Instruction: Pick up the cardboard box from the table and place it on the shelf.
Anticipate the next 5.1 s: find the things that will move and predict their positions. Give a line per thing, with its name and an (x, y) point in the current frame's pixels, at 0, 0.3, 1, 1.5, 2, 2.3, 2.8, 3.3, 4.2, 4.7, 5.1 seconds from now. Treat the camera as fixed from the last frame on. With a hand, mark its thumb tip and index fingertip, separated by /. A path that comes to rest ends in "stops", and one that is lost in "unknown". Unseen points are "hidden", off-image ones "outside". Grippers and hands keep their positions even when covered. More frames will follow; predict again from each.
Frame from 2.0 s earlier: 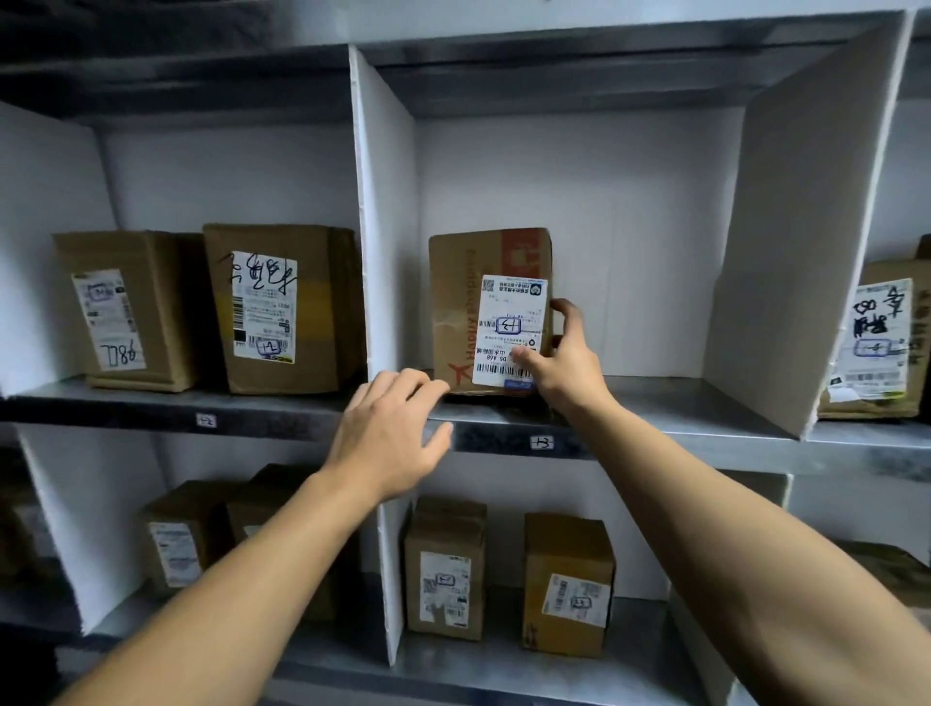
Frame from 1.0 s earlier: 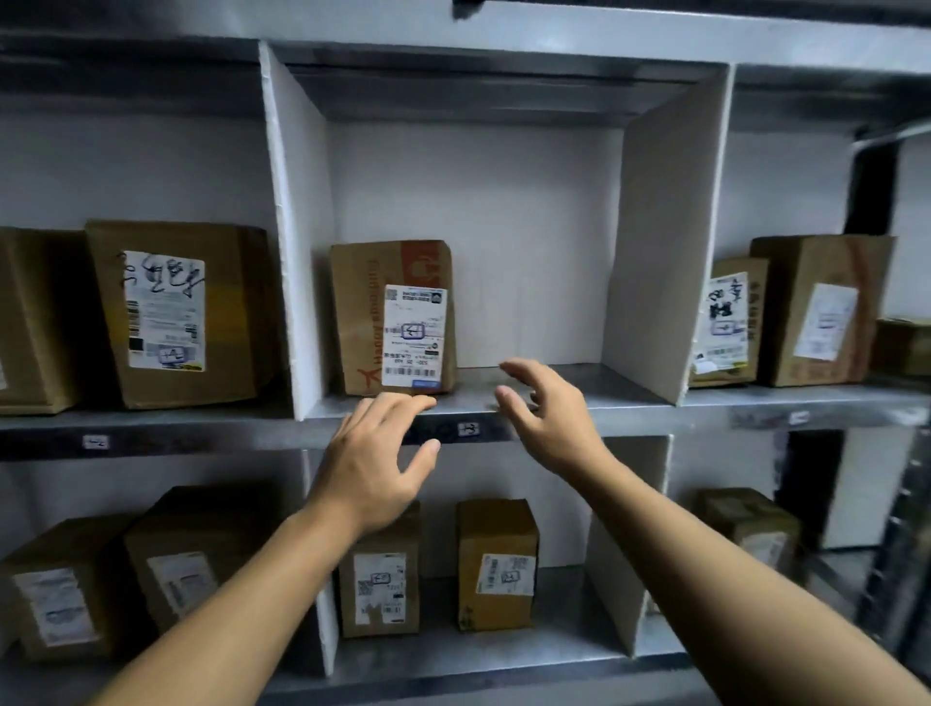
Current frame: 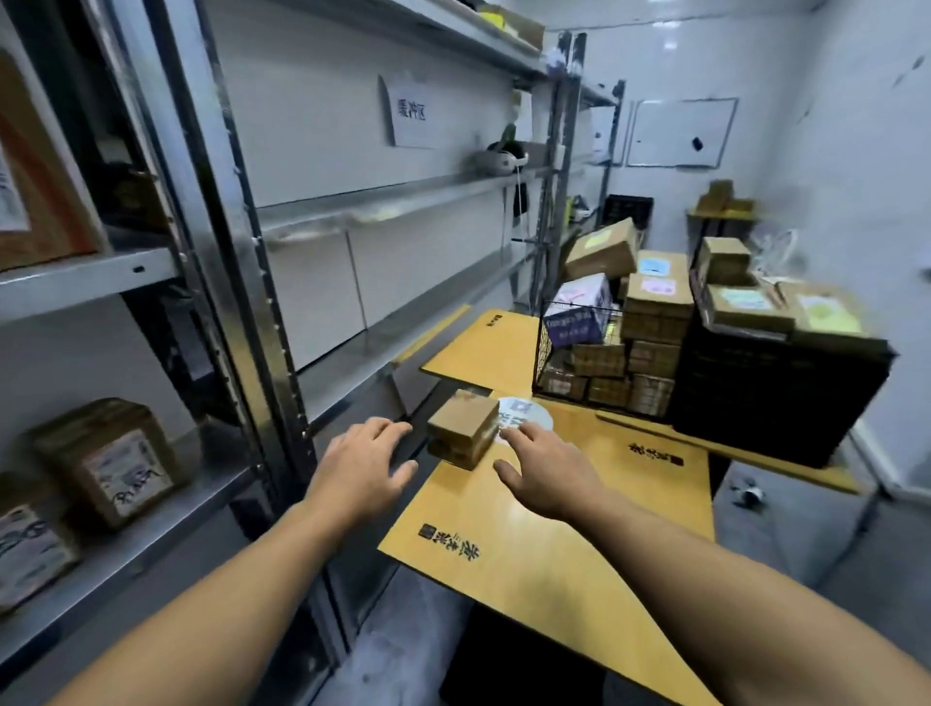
small cardboard box with large white label: (464, 428) (464, 428) (465, 412) (476, 406) (456, 381) (372, 411) (45, 598) hidden hidden outside outside
left hand: (414, 457)/(409, 420) (449, 431)/(446, 405) (449, 427)/(447, 417) (462, 421)/(460, 407) (434, 405)/(415, 391) (378, 445)/(342, 414) outside unknown
right hand: (493, 460)/(500, 433) (494, 439)/(504, 421) (470, 426)/(477, 422) (486, 422)/(494, 413) (486, 406)/(477, 383) (393, 427)/(392, 416) (156, 588)/(157, 531) unknown

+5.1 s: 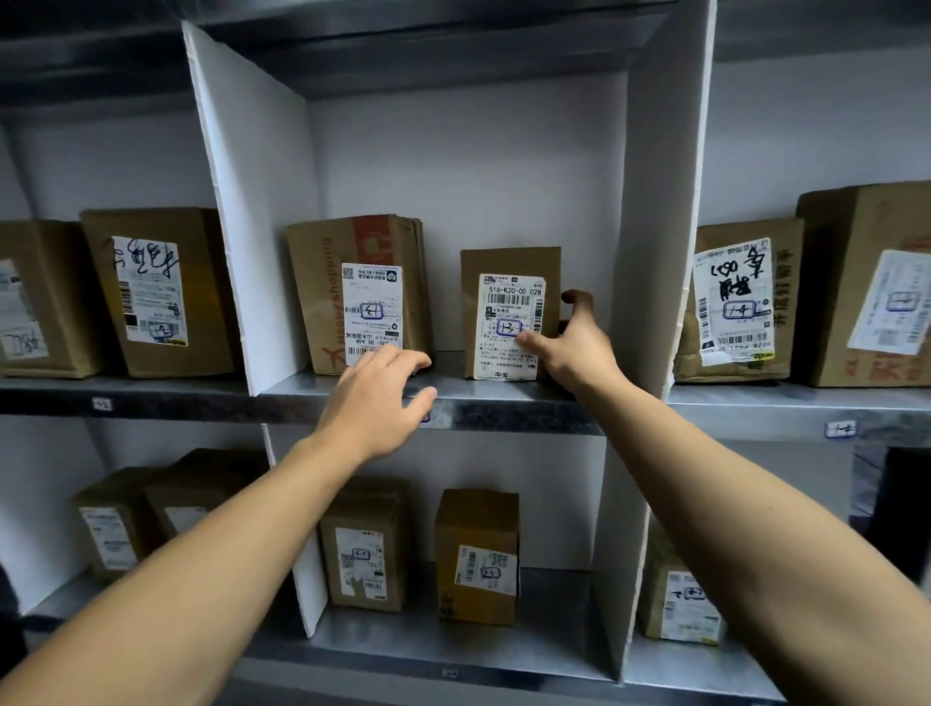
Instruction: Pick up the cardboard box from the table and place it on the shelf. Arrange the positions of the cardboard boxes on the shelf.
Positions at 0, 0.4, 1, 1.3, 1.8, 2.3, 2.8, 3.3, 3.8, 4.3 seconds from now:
left hand: (431, 385)/(427, 357) (429, 386)/(425, 360) (302, 436)/(304, 399) (18, 519)/(32, 473) outside outside outside outside outside outside
right hand: (520, 332)/(560, 298) (520, 330)/(563, 299) (398, 407)/(417, 370) (169, 495)/(206, 466) outside outside outside outside outside outside

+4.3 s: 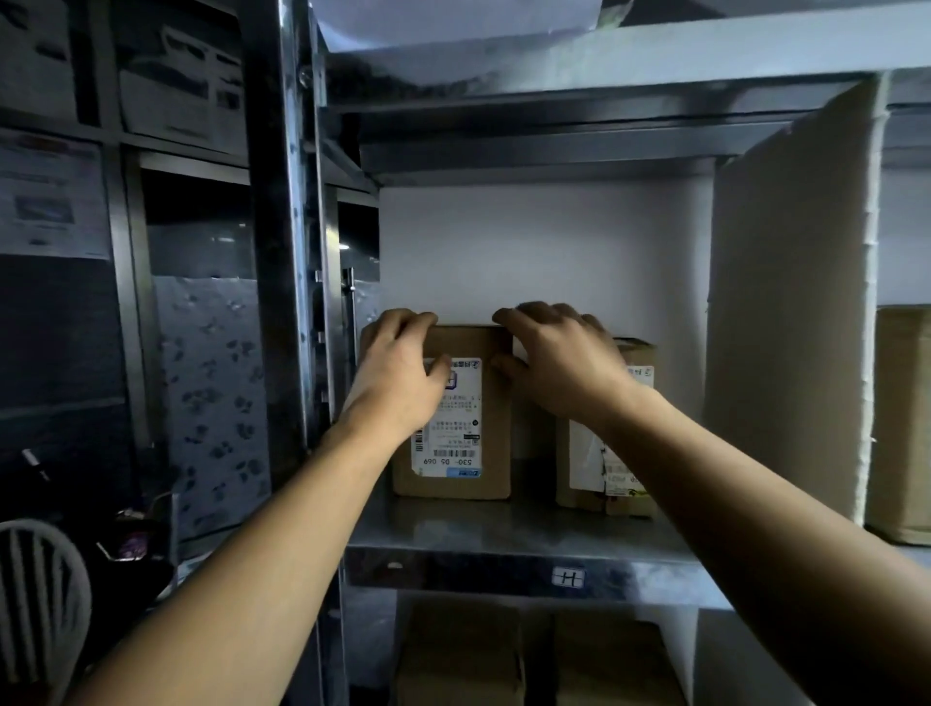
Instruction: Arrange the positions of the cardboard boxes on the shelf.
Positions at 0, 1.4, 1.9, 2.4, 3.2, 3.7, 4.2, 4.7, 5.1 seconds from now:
narrow cardboard box with split label: (607, 432) (629, 425) stops
cardboard box marked 7786: (902, 422) (902, 422) (902, 422) (902, 422) outside (890, 427) (874, 427) (898, 424) (875, 418)
left hand: (447, 352)/(431, 308) (613, 390)/(605, 332) (608, 394)/(596, 332) outside outside outside/(924, 295) outside outside outside
right hand: (495, 355)/(495, 313) (655, 380)/(649, 335) (686, 413)/(682, 353) outside outside outside outside outside outside

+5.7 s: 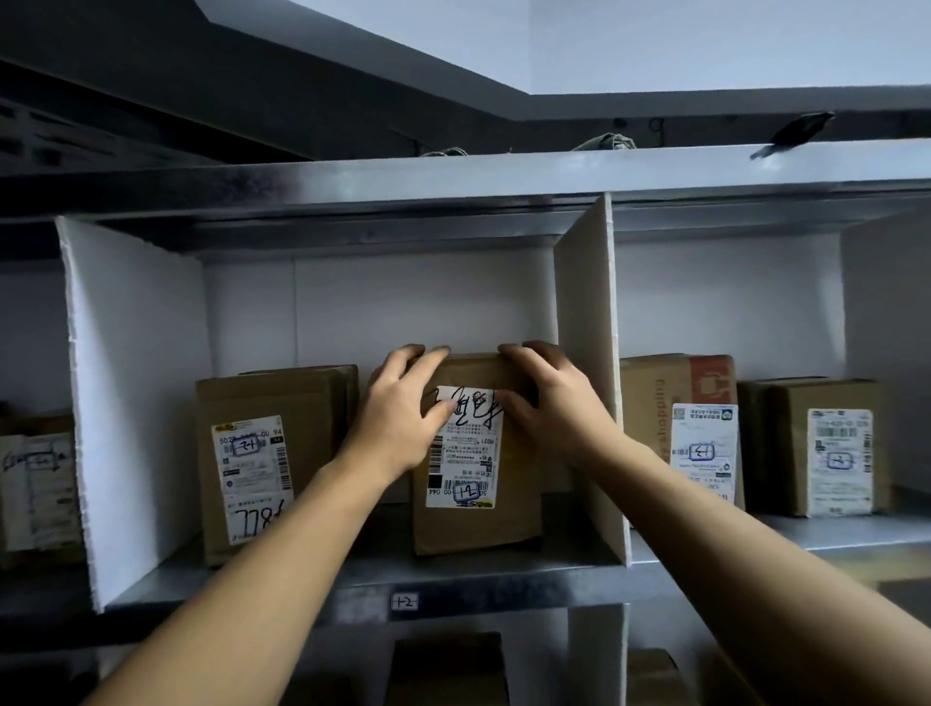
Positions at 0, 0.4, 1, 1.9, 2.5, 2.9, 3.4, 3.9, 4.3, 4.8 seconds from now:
cardboard box with red tape and airplane print: (684, 432) (684, 432) (684, 432) (684, 432) (684, 432) (684, 432) (669, 440) (639, 440) (609, 437) (609, 437)
left hand: (452, 396)/(443, 343) (468, 394)/(460, 339) (465, 399)/(457, 343) (492, 478)/(488, 411) (723, 448)/(709, 382) (715, 379)/(698, 334) (668, 393)/(648, 350) (656, 393)/(642, 351) (681, 384)/(664, 341) (833, 416)/(822, 371)
right hand: (499, 391)/(502, 344) (514, 393)/(523, 346) (509, 395)/(518, 343) (642, 483)/(645, 418) (830, 472)/(826, 412) (765, 400)/(756, 350) (706, 385)/(694, 348) (696, 388)/(685, 352) (753, 388)/(742, 350) (880, 422)/(865, 384)

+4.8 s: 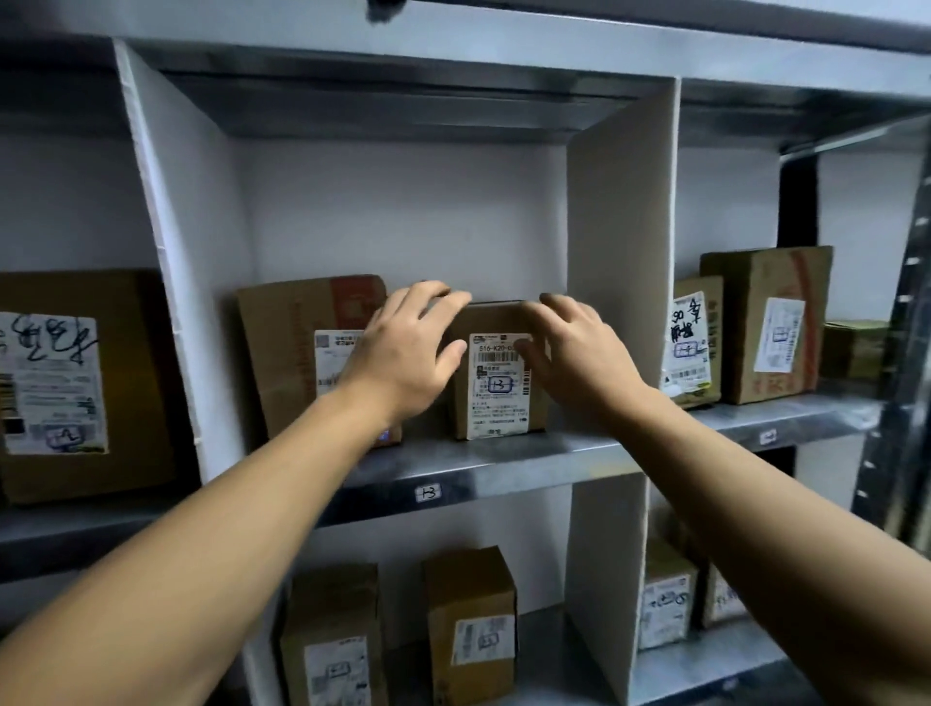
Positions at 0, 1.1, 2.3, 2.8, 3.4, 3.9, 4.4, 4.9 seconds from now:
cardboard box with curved red stripe: (768, 323) (768, 323) (768, 323) (768, 323) (763, 327) (763, 327) (792, 324) (791, 325)
left hand: (458, 340)/(461, 292) (498, 344)/(485, 299) (581, 378)/(571, 327) (811, 297)/(806, 248) (767, 274)/(754, 235) (767, 279)/(757, 237) (793, 274)/(779, 236) (784, 285)/(775, 234)
right hand: (521, 344)/(524, 306) (535, 336)/(533, 298) (695, 374)/(684, 331) (835, 311)/(837, 271) (801, 269)/(803, 237) (799, 279)/(803, 241) (823, 274)/(830, 235) (817, 278)/(823, 239)

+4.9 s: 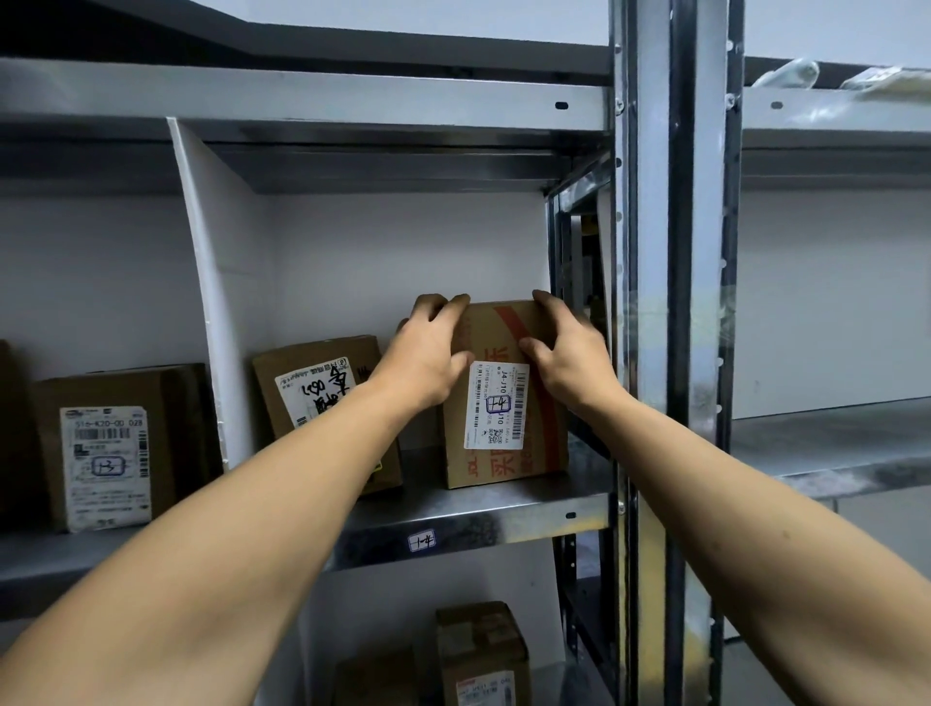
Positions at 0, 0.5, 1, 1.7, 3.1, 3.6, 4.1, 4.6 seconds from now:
left hand: (471, 347)/(461, 288) (470, 338)/(458, 285) (333, 424)/(328, 371) unknown
right hand: (524, 337)/(538, 292) (522, 333)/(535, 290) (418, 434)/(429, 390) unknown

